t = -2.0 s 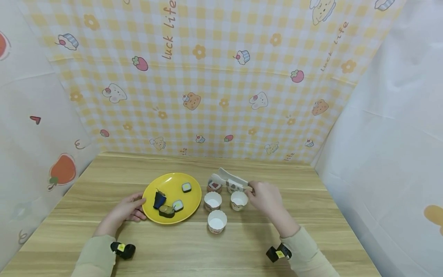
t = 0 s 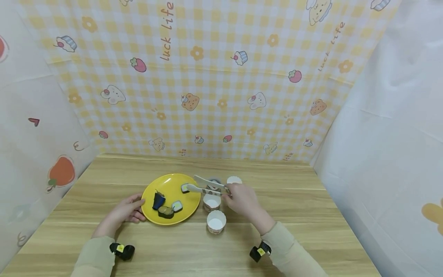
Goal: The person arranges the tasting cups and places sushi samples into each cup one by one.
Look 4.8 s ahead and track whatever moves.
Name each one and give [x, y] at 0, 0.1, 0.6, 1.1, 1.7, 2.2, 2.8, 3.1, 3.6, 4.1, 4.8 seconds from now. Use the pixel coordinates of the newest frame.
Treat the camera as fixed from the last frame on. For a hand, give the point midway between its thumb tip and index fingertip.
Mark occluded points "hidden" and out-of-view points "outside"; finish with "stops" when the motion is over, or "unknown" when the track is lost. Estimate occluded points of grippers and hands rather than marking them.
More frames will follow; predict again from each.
white serving tongs: [208, 187] [207, 187] [204, 187] [201, 186] [199, 186] [198, 187] [197, 187] [197, 187] [197, 187] [197, 186] [201, 186]
right hand: [222, 197] [222, 197] [218, 195] [215, 194] [212, 194] [210, 195] [209, 195] [210, 195] [210, 195] [211, 196] [214, 196]

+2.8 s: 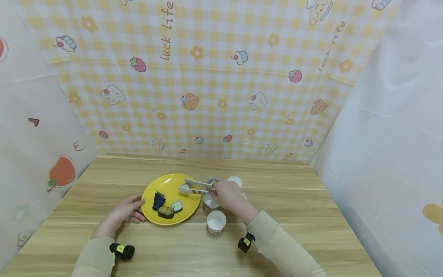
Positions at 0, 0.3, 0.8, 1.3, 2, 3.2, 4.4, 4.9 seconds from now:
white serving tongs: [197, 187] [197, 187] [197, 187] [197, 186] [201, 186] [212, 183] [228, 184] [234, 183]
sushi roll with pale green center: [185, 187] [184, 187] [184, 186] [183, 186] [186, 184] [196, 179] [211, 178] [218, 177]
right hand: [210, 195] [210, 195] [210, 195] [211, 196] [215, 196] [226, 193] [241, 194] [247, 195]

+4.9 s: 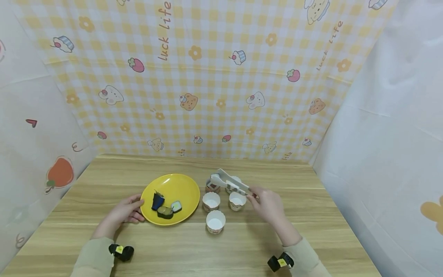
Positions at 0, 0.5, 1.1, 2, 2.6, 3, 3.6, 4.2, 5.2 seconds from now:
white serving tongs: [233, 183] [239, 183] [247, 185] [249, 187] [250, 188] [249, 188] [249, 188] [246, 187] [235, 186]
sushi roll with pale green center: [217, 177] [223, 175] [231, 177] [233, 181] [234, 182] [233, 183] stops
right hand: [246, 194] [252, 195] [259, 197] [263, 199] [262, 200] [262, 200] [261, 199] [259, 197] [248, 196]

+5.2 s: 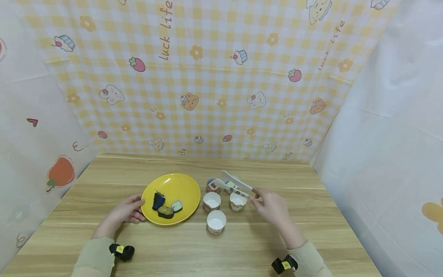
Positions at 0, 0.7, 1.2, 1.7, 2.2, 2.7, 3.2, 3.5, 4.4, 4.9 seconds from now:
white serving tongs: [235, 186] [225, 187] [219, 192] [211, 195] [208, 198] [204, 200] [201, 200] [198, 200] stops
right hand: [249, 196] [239, 197] [231, 199] [226, 201] [223, 201] [219, 201] [215, 200] [214, 199] [209, 197] [208, 199]

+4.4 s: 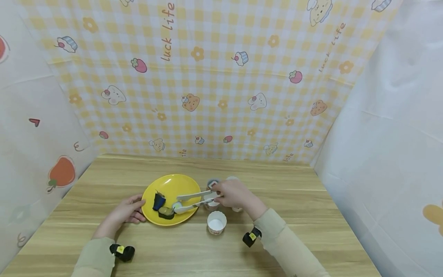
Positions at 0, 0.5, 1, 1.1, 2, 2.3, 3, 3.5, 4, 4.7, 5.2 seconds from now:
white serving tongs: [196, 201] [195, 201] [195, 201] [195, 201] [197, 199] [197, 198] [201, 196] [205, 195] [211, 194] [219, 193] [225, 194]
sushi roll with pale green center: [177, 207] [177, 207] [178, 206] [178, 206] [178, 203] [177, 201] [180, 199] [184, 197] [190, 195] [198, 192] [204, 192]
right hand: [209, 198] [209, 200] [209, 201] [209, 201] [212, 198] [212, 197] [217, 197] [221, 197] [227, 198] [235, 198] [241, 199]

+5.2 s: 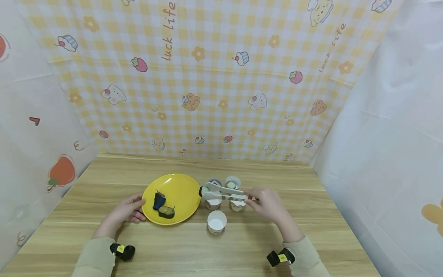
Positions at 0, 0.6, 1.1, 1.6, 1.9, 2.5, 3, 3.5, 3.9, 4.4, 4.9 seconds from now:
white serving tongs: [226, 193] [231, 194] [233, 196] [233, 197] [234, 197] [233, 197] [233, 197] [232, 196] [230, 196] [225, 196] [219, 198]
sushi roll with pale green center: [204, 192] [210, 191] [212, 193] [213, 194] [214, 195] [213, 197] [208, 203] stops
right hand: [241, 198] [247, 200] [250, 202] [250, 203] [250, 203] [250, 204] [250, 205] [248, 205] [245, 202] [240, 202] [234, 203]

